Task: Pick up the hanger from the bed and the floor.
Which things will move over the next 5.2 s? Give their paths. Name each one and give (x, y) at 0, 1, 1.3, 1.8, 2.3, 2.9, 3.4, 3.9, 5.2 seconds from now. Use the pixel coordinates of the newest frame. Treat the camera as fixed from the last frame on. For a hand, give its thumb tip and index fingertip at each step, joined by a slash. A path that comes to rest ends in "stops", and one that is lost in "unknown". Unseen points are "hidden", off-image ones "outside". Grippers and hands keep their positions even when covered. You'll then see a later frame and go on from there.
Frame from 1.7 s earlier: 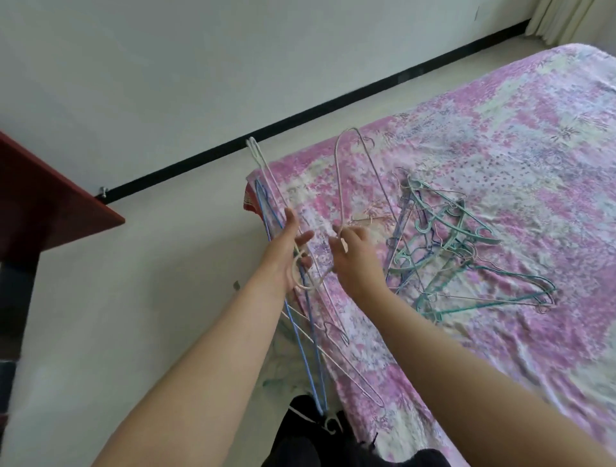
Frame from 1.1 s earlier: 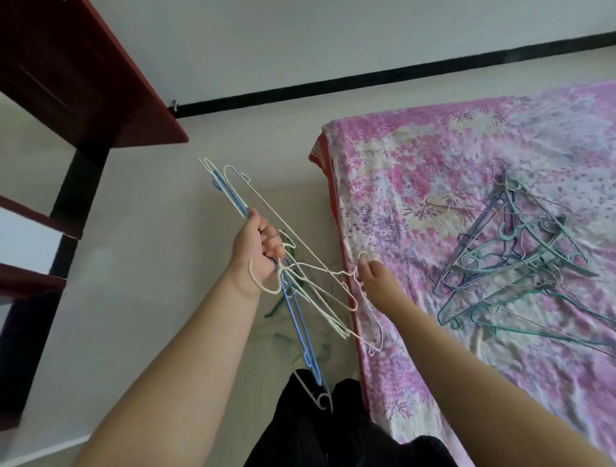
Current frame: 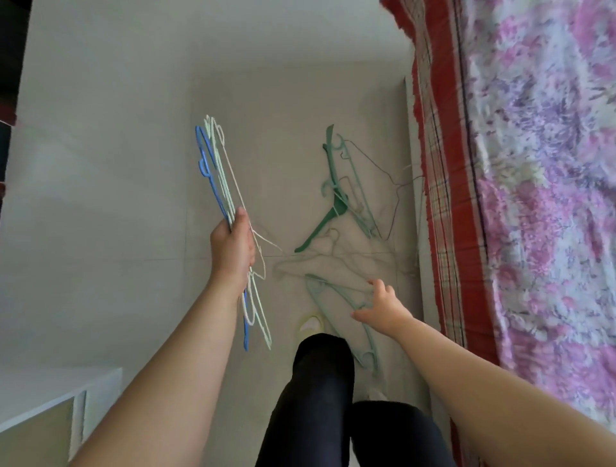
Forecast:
bunch of assorted hangers: (234, 226) (289, 269) (285, 272) (280, 278) (283, 270) (283, 281) (273, 277) (271, 271) (263, 281)
purple wire hanger: (383, 188) (383, 188) (383, 188) (383, 188) (383, 188) (383, 188) (383, 188) (383, 188) (351, 201)
cream wire hanger: hidden (390, 247) (390, 247) (390, 247) (390, 247) (390, 247) (390, 247) (390, 247) (359, 263)
teal plastic hanger: (345, 313) (345, 313) (345, 313) (334, 285) (306, 273) (299, 291) (281, 283) (281, 275) (273, 290)
teal plastic hanger: (348, 183) (348, 183) (348, 183) (348, 183) (348, 183) (348, 183) (348, 183) (348, 183) (341, 211)
left hand: (240, 208)/(240, 233) (295, 255)/(291, 274) (290, 258)/(288, 275) (284, 257)/(294, 267) (295, 248)/(289, 254) (292, 256)/(291, 257) (264, 258)/(266, 263) (271, 257)/(271, 260) (269, 266)/(267, 270)
right hand: (350, 311)/(369, 278) (333, 300)/(346, 259) (337, 300)/(343, 264) (327, 258)/(327, 253) (293, 259)/(288, 258) (285, 289)/(272, 285) (318, 225)/(316, 227) (341, 219)/(376, 217) (334, 242)/(343, 241)

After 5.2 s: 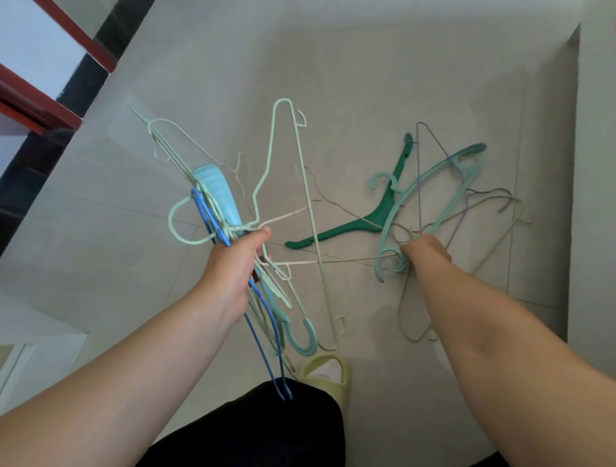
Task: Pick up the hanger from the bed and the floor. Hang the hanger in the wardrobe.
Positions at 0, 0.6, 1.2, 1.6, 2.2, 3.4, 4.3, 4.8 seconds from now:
bunch of assorted hangers: (250, 252) (257, 253) (249, 252) (218, 251) (98, 107) hidden hidden hidden
dark green plastic hanger: (378, 218) (366, 200) (267, 163) (262, 157) outside hidden hidden hidden
purple wire hanger: (445, 193) (432, 157) (136, 71) outside hidden hidden hidden hidden
cream wire hanger: (457, 260) (435, 243) (278, 273) hidden hidden hidden hidden hidden
teal plastic hanger: (248, 260) (257, 253) (251, 246) (226, 244) (102, 147) hidden hidden hidden
teal plastic hanger: (424, 202) (400, 188) hidden hidden hidden hidden hidden hidden
left hand: (270, 229)/(263, 235) (274, 225)/(268, 231) (268, 198)/(267, 202) (228, 182)/(250, 191) (64, 34)/(128, 40) unknown
right hand: (401, 248)/(415, 252) (387, 227)/(393, 231) (314, 216)/(311, 225) (283, 214)/(270, 218) (150, 81)/(142, 63) unknown

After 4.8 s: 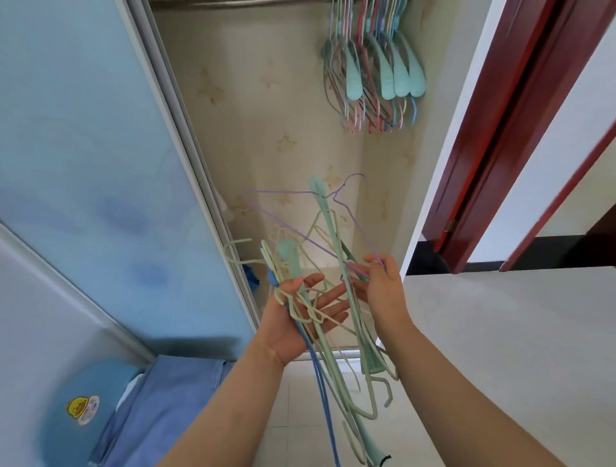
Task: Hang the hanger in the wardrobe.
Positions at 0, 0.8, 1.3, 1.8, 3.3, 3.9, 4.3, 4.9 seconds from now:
bunch of assorted hangers: (322, 313) (287, 287) (274, 277) (260, 268) (240, 252) (266, 248) (281, 236) (283, 201)
dark green plastic hanger: (358, 274) (328, 282) (309, 286) (300, 303) (269, 302) (294, 298) (304, 279) (309, 230)
purple wire hanger: (320, 220) (277, 204) (276, 208) (334, 179) (287, 216) (283, 204) (303, 155) (308, 51)
teal plastic hanger: (322, 342) (285, 324) (266, 315) (255, 307) (224, 306) (256, 285) (273, 263) (288, 228)
teal plastic hanger: (345, 270) (302, 245) (286, 246) (264, 238) (244, 225) (270, 228) (285, 214) (290, 178)
left hand: (318, 283)/(330, 279) (263, 247)/(310, 248) (262, 244)/(302, 248) (241, 226)/(277, 233) (229, 215)/(263, 226) (259, 210)/(283, 228) (278, 202)/(299, 218) (279, 157)/(296, 172)
right hand: (372, 263)/(363, 260) (331, 248)/(319, 246) (345, 251)/(326, 256) (415, 217)/(390, 219) (272, 285)/(323, 249) (288, 265)/(292, 250) (322, 185)/(326, 205) (315, 61)/(308, 85)

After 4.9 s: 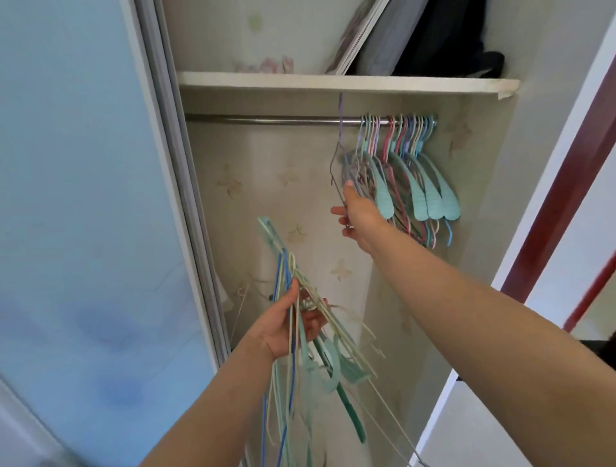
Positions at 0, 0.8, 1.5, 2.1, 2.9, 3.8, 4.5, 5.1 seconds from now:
bunch of assorted hangers: (303, 332) (289, 331) (278, 335) (272, 349) (265, 346) (274, 333) (262, 329) (266, 325)
dark green plastic hanger: (335, 376) (305, 368) (315, 346) (302, 407) (289, 411) (312, 344) (313, 339) (309, 333)
cream wire hanger: hidden (339, 335) (325, 353) (317, 352) (334, 359) (344, 339) (343, 351) (340, 345)
teal plastic hanger: (308, 371) (288, 370) (266, 373) (250, 402) (245, 386) (254, 370) (253, 372) (255, 361)
teal plastic hanger: (313, 303) (304, 301) (287, 299) (282, 322) (278, 320) (289, 313) (281, 298) (283, 294)
left hand: (302, 279)/(320, 296) (309, 291)/(322, 298) (276, 295)/(303, 302) (270, 310)/(296, 317) (267, 300)/(290, 317) (272, 302)/(296, 312) (252, 277)/(285, 292) (254, 274)/(283, 289)
right hand: (348, 182)/(337, 201) (339, 283)/(335, 310) (329, 395)/(335, 367) (296, 347)/(300, 351) (344, 288)/(347, 314) (390, 320)/(406, 361) (400, 363)/(411, 402) (395, 364)/(418, 407)

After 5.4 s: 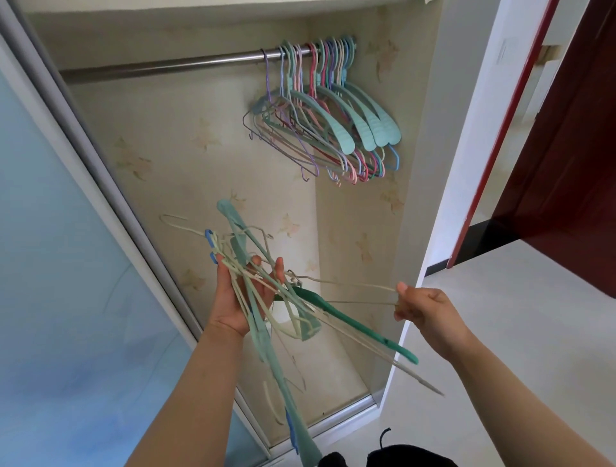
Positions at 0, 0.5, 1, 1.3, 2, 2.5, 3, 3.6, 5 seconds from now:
bunch of assorted hangers: (262, 300) (262, 294) (259, 299) (273, 291) (264, 273) (265, 264) (269, 268) (271, 267) (254, 268)
dark green plastic hanger: (310, 297) (315, 295) (323, 279) (335, 281) (312, 264) (313, 264) (313, 275) (327, 272) (302, 271)
cream wire hanger: (342, 292) (358, 292) (355, 270) (354, 279) (333, 261) (318, 260) (309, 265) (326, 260) (266, 138)
teal plastic hanger: (265, 342) (269, 334) (272, 343) (283, 333) (278, 314) (277, 302) (280, 309) (287, 303) (274, 294)
teal plastic hanger: (269, 265) (267, 260) (267, 267) (271, 259) (255, 233) (258, 229) (264, 232) (262, 230) (239, 224)
left hand: (229, 254)/(261, 259) (228, 249)/(263, 252) (224, 255)/(258, 259) (246, 247)/(274, 256) (253, 241)/(274, 243) (240, 233)/(270, 231) (249, 238)/(276, 236) (244, 229)/(271, 233) (222, 205)/(247, 220)
right hand: (391, 287)/(413, 318) (415, 290)/(434, 317) (427, 276)/(446, 307) (410, 277)/(425, 307) (394, 271)/(416, 303) (372, 273)/(406, 313) (371, 286)/(405, 323) (373, 277)/(421, 293) (331, 164)/(335, 171)

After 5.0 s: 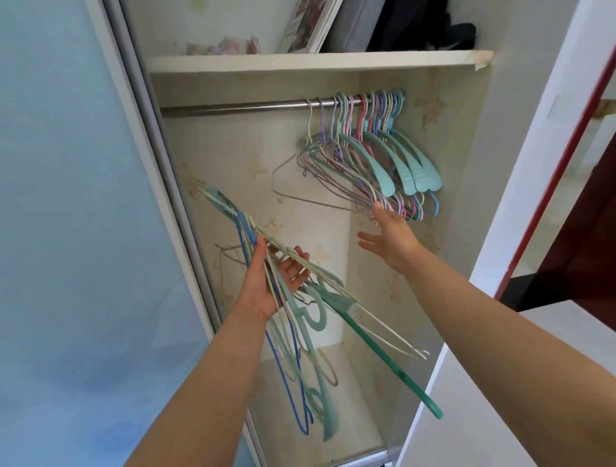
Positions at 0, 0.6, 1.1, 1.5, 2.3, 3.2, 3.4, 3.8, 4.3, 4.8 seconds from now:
bunch of assorted hangers: (287, 294) (294, 297) (293, 301) (283, 300) (292, 305) (283, 334) (280, 326) (281, 309) (283, 302) (279, 308)
dark green plastic hanger: (332, 303) (332, 305) (336, 311) (369, 320) (448, 317) (264, 267) (240, 244) (258, 127) (304, 137) (316, 141)
cream wire hanger: (316, 178) (303, 184) stops
teal plastic hanger: (303, 323) (320, 319) (321, 311) (307, 295) (308, 303) (295, 363) (293, 356) (295, 336) (298, 329) (292, 348)
teal plastic hanger: (279, 250) (284, 258) (277, 261) (271, 262) (265, 280) (275, 298) (275, 295) (277, 281) (279, 270) (276, 269)
left hand: (267, 232)/(286, 248) (270, 241)/(292, 250) (260, 241)/(280, 247) (244, 244)/(265, 250) (263, 256)/(279, 266) (270, 288)/(285, 294) (264, 284)/(282, 289) (268, 264)/(282, 273) (270, 253)/(285, 260) (269, 256)/(293, 269)
right hand: (371, 204)/(374, 211) (380, 351)/(402, 320) (407, 365)/(411, 381) (428, 396)/(462, 424) (481, 409)/(508, 452) (328, 295)/(341, 311) (308, 282)/(312, 298) (303, 181)/(292, 197) (337, 186)/(328, 197) (343, 268)/(359, 274)

